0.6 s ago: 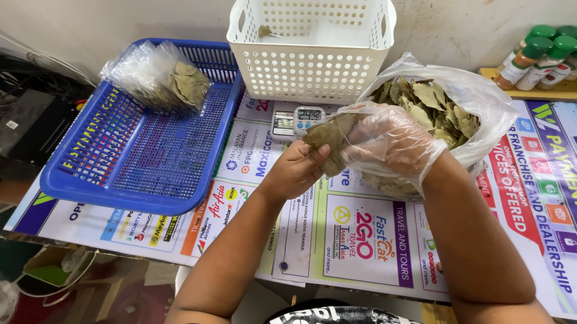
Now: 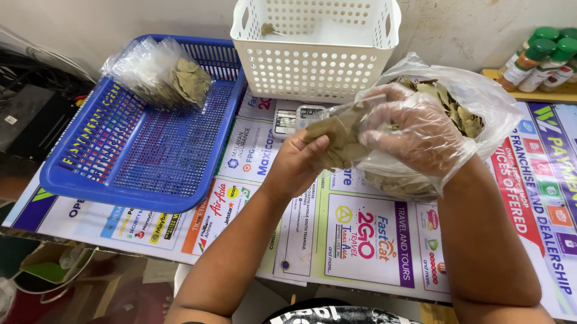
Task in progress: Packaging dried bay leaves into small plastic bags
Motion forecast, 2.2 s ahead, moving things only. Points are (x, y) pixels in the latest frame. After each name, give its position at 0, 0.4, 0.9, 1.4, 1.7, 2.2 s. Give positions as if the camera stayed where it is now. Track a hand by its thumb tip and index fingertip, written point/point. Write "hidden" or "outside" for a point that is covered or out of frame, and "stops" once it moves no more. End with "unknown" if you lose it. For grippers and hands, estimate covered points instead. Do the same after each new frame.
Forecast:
small clear plastic bag of bay leaves: (343, 136) (343, 137) (353, 135) (333, 130) (329, 129) (326, 124)
left hand: (324, 134)/(338, 129) (322, 133)/(335, 125) (332, 146)/(347, 141) (323, 136)/(331, 120) (320, 130)/(329, 112) (316, 128)/(326, 107)
right hand: (365, 135)/(368, 140) (383, 120)/(380, 114) (368, 130)/(372, 119) (389, 104)/(379, 110) (377, 137)/(378, 136) (373, 121)/(371, 115)

